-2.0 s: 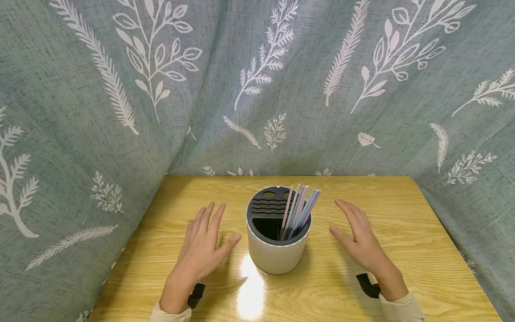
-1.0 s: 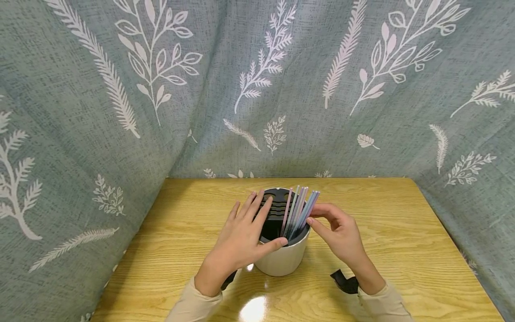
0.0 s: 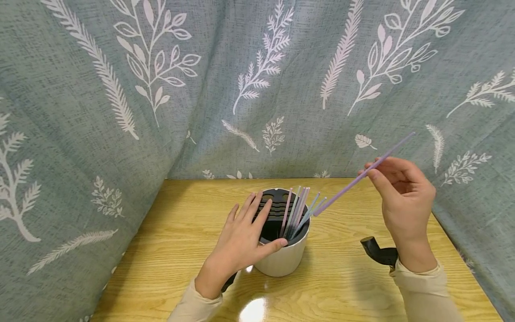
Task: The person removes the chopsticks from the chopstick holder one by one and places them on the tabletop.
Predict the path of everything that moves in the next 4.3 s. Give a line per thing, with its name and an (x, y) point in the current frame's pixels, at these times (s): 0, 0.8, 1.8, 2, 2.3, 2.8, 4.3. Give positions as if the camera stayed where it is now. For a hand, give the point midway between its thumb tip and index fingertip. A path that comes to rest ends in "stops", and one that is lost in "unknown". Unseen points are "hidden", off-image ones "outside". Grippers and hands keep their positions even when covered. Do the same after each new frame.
purple straw-like chopstick: (364, 174) (330, 236) (323, 240) stops
blue straw-like chopstick: (308, 217) (308, 217) (308, 217) (308, 217) (307, 218) (308, 219) (336, 223)
right hand: (360, 169) (319, 210) (319, 204) (315, 209) (306, 215) (304, 215) (329, 201)

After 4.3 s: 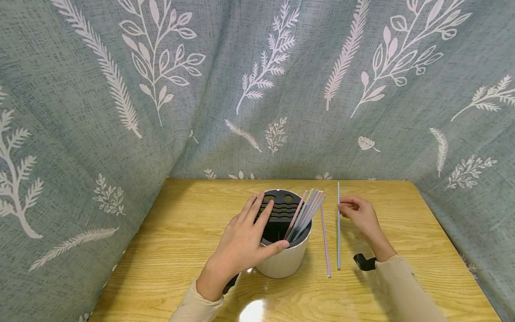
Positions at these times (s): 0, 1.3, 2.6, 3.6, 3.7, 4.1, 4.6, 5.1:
blue straw-like chopstick: (339, 225) (327, 240) stops
blue straw-like chopstick: hidden hidden (308, 223) (364, 200) (353, 208) (340, 228) (334, 235) (329, 240)
right hand: (331, 203) (323, 202) (309, 211) (364, 175) (352, 181) (334, 199) (323, 207) (325, 204)

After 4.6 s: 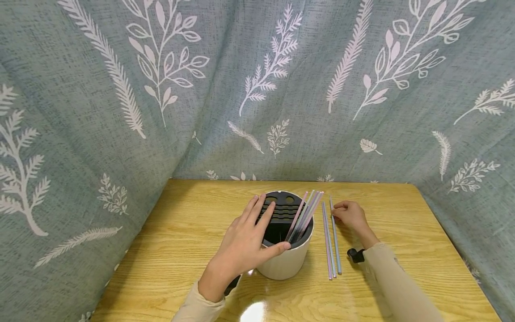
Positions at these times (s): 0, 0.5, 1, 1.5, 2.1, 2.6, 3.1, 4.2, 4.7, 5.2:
pink straw-like chopstick: hidden hidden hidden (307, 218) (315, 209) (367, 187) (346, 221) (334, 243) stops
right hand: (325, 209) (327, 206) (319, 208) (307, 214) (324, 195) (379, 170) (343, 195) (327, 207) (319, 204) (313, 214)

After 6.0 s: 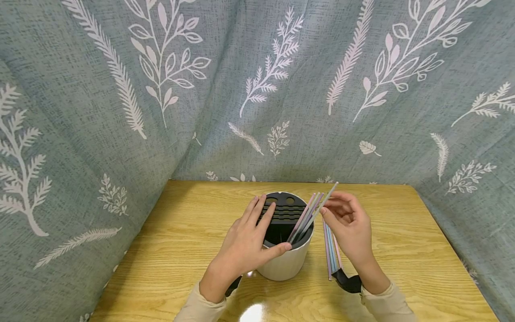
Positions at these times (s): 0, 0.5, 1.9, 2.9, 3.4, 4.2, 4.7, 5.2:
green straw-like chopstick: (318, 210) (365, 185) (338, 237) stops
green straw-like chopstick: hidden hidden (311, 220) (312, 219) (313, 218) (379, 180) (352, 215) (341, 231)
right hand: (319, 202) (375, 172) (328, 208) (313, 216) (314, 210) (393, 164) (350, 185) (332, 202)

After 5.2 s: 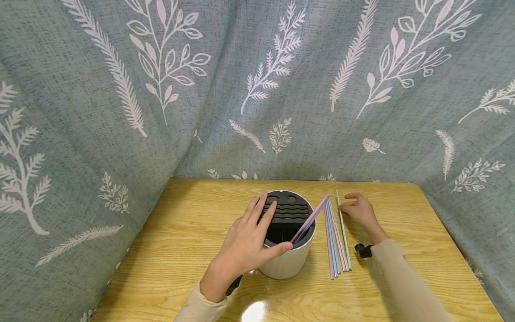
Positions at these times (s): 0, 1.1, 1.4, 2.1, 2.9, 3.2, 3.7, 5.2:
purple straw-like chopstick: (313, 219) (313, 219) (312, 220) (330, 205) (358, 216) (351, 226) (347, 231) (347, 231)
right hand: (335, 200) (323, 206) (315, 213) (335, 192) (354, 186) (344, 197) (337, 203) (319, 203)

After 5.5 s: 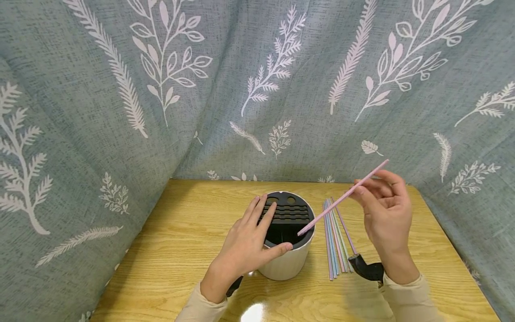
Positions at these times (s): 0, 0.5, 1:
pink straw-like chopstick: (343, 198) (371, 192) (354, 222)
right hand: (357, 180) (375, 169) (344, 194)

